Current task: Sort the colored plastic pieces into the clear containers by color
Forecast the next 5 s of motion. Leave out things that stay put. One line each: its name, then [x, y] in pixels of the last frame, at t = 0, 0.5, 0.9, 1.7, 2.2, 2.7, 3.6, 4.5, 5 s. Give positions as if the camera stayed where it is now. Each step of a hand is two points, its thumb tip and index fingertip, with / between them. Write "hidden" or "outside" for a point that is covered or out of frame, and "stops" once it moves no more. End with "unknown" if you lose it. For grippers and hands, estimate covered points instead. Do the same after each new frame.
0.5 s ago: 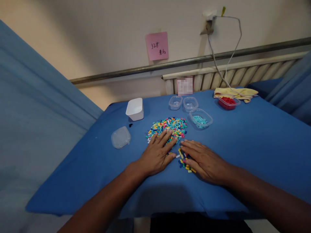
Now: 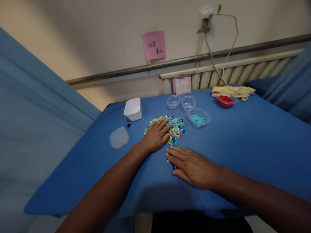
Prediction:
small pile of colored plastic pieces: [175, 163] [181, 165] [186, 167] [180, 163] [180, 162] [178, 163] [181, 163] stops
left hand: [170, 135]/[172, 125] [163, 147]/[164, 135] [187, 182]/[188, 159] [168, 152]/[164, 137] [175, 153]/[171, 137] [176, 164]/[173, 149] [158, 147]/[159, 149] [173, 148]/[175, 144] [169, 150]/[173, 146]
right hand: [173, 174]/[166, 158] [179, 152]/[170, 149] [179, 143]/[170, 136] [187, 144]/[179, 138] [183, 155]/[175, 141] [179, 168]/[169, 152] [190, 143]/[192, 146] [183, 148]/[187, 152] [186, 148]/[190, 153]

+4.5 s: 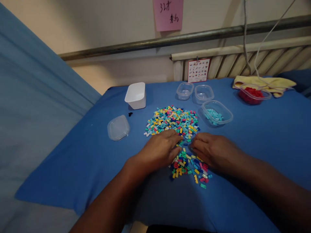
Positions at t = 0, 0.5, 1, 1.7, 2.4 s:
left hand: [181, 148]/[183, 142] [175, 150]/[180, 144] [180, 146]/[177, 149] [187, 137]/[186, 141] [187, 137]/[189, 127]
right hand: [194, 149]/[198, 154] [197, 150]/[200, 156] [204, 134]/[203, 136] [189, 141]/[183, 135] [189, 142]/[182, 143]

